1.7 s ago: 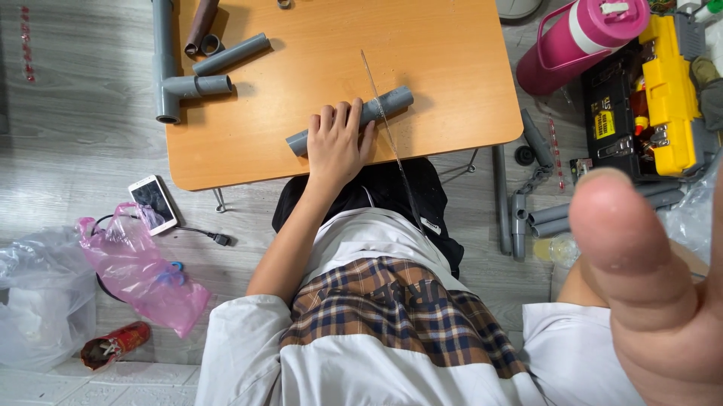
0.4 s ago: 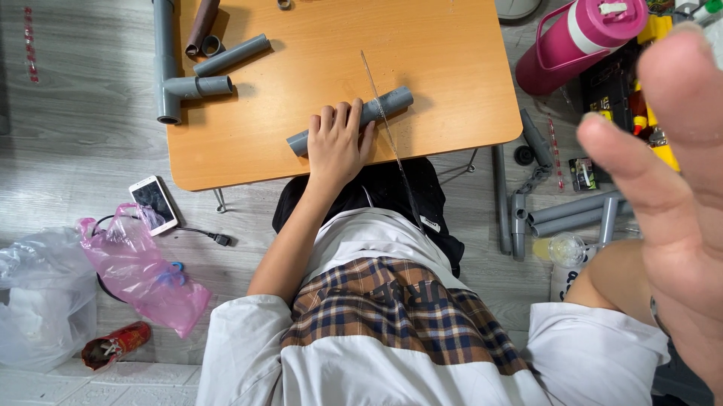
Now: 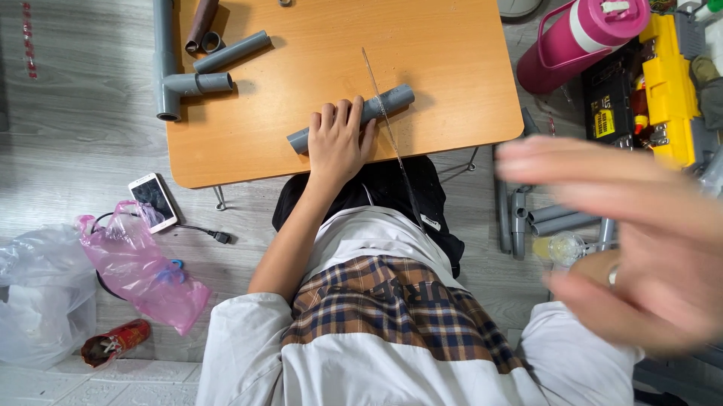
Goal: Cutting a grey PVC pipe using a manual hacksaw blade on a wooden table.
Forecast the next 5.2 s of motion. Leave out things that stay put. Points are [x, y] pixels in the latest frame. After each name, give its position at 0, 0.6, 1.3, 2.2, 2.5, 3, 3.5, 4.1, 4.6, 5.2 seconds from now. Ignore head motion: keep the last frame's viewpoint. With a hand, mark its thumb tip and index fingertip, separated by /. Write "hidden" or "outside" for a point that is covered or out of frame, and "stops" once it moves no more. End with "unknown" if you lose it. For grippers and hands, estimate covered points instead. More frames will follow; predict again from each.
right hand: [513, 242]/[495, 178] [406, 195]/[404, 185] [403, 183]/[409, 189] [397, 181]/[405, 194] [396, 179]/[404, 195] [398, 178]/[405, 197] [393, 176]/[399, 194] [395, 172]/[401, 182] [395, 176]/[401, 185] [399, 188]/[406, 197]

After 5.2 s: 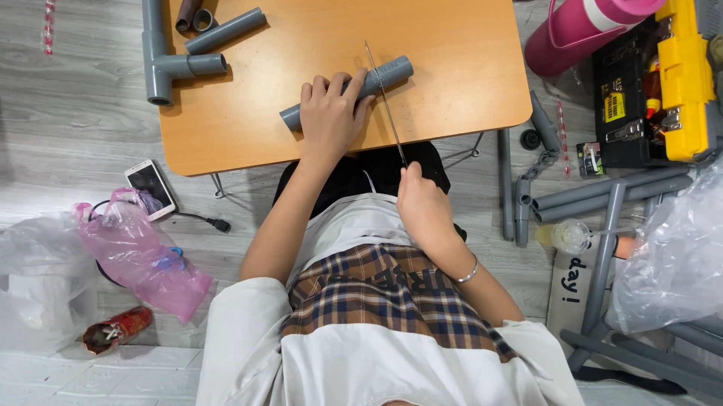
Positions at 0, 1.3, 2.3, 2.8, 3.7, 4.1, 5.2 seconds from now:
short grey PVC pipe: [347, 94] [360, 102] [361, 104] [364, 101] [362, 102] [361, 93] [357, 90]
hacksaw blade with black handle: [394, 131] [400, 116] [397, 112] [402, 108] [399, 103] [407, 122] [400, 118]
left hand: [370, 92]/[362, 72] [381, 102]/[374, 82] [379, 101]/[373, 81] [385, 100]/[378, 79] [386, 102]/[373, 81] [385, 99]/[368, 83] [384, 96]/[362, 82]
right hand: [402, 174]/[409, 184] [404, 157]/[411, 170] [403, 155]/[410, 170] [408, 151]/[411, 165] [408, 144]/[413, 162] [412, 162]/[417, 181] [408, 156]/[413, 175]

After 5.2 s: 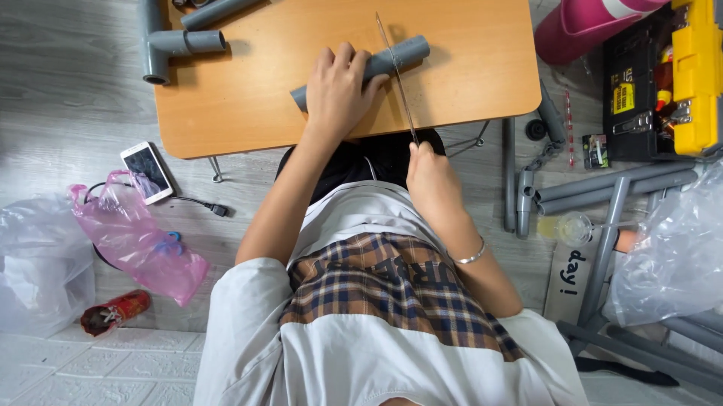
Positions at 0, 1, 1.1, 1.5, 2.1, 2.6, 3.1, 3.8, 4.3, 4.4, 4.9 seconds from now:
short grey PVC pipe: [360, 73] [360, 73] [372, 90] [348, 67] [371, 88] [367, 84] [366, 82] [360, 69] [361, 82] [363, 84] [374, 93]
hacksaw blade with black handle: [404, 104] [405, 108] [409, 99] [399, 114] [406, 84] [405, 87] [407, 103] [404, 105] [401, 103] [399, 88] [409, 97]
left hand: [388, 80]/[366, 65] [387, 77]/[366, 63] [395, 92]/[376, 75] [375, 71]/[355, 62] [394, 91]/[373, 76] [391, 82]/[367, 76] [392, 83]/[368, 73] [385, 75]/[362, 62] [387, 88]/[365, 73] [388, 89]/[367, 73] [398, 94]/[378, 80]

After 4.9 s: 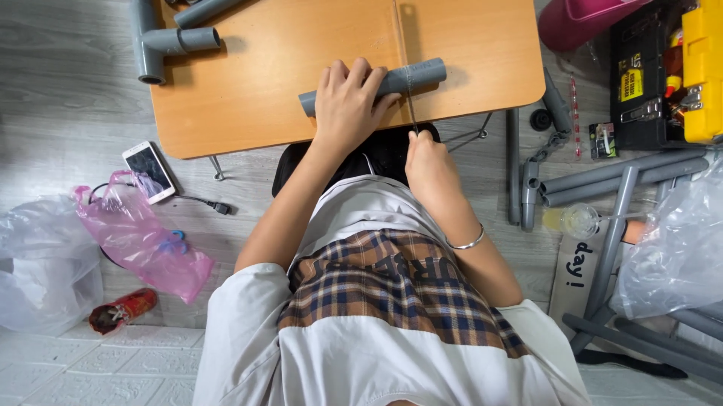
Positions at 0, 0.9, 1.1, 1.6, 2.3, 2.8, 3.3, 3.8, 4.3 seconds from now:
left hand: [397, 87]/[376, 74] [395, 83]/[377, 63] [394, 83]/[377, 63] [406, 87]/[386, 50] [413, 91]/[390, 38] [412, 96]/[394, 44] [348, 90]/[372, 69] [384, 86]/[384, 66] [389, 87]/[379, 64]
right hand: [410, 133]/[416, 151] [412, 128]/[417, 142] [411, 129]/[417, 142] [409, 131]/[417, 141] [408, 132]/[417, 142] [407, 134]/[417, 141] [407, 134]/[416, 141] [408, 133]/[416, 141] [409, 143]/[422, 126]

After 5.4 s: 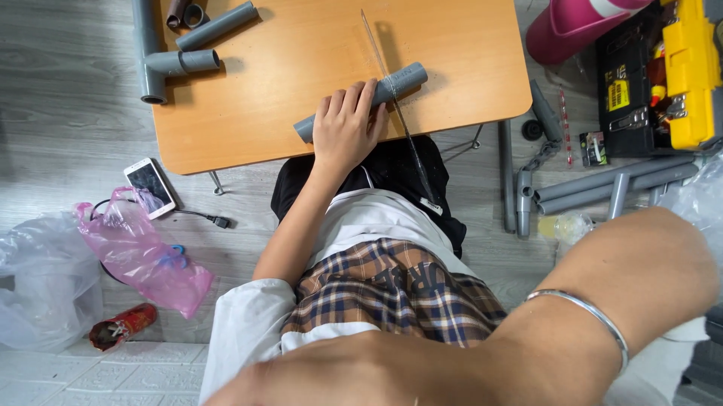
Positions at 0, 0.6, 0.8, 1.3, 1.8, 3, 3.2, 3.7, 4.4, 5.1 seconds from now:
hacksaw blade with black handle: [399, 112] [400, 116] [398, 114] [398, 122] [393, 113] [395, 113] [398, 116] [400, 125] [390, 100] [389, 99]
right hand: [319, 351]/[254, 357] [414, 177]/[428, 171] [412, 170]/[409, 164] [407, 167]/[413, 175] [404, 156]/[411, 166] [405, 158]/[410, 164] [407, 158]/[411, 167] [406, 168]/[411, 176] [400, 147]/[404, 160] [399, 142]/[406, 160]

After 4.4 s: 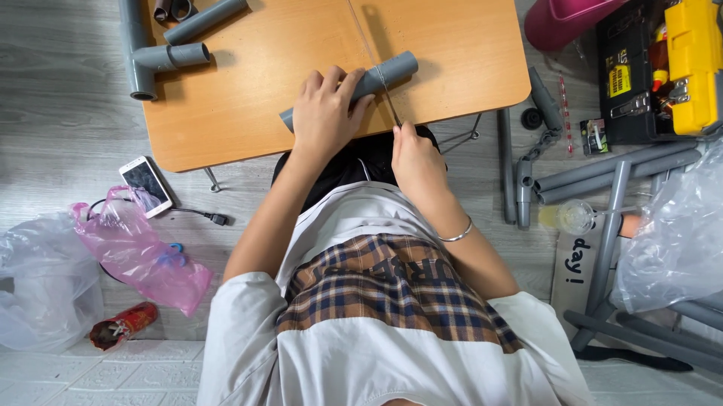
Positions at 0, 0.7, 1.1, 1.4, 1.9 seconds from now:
hacksaw blade with black handle: [385, 87] [384, 86] [386, 93] [399, 118] [391, 107]
right hand: [396, 135]/[401, 148] [395, 131]/[403, 148] [397, 138]/[402, 156] [408, 159]/[413, 179] [402, 146]/[406, 167]

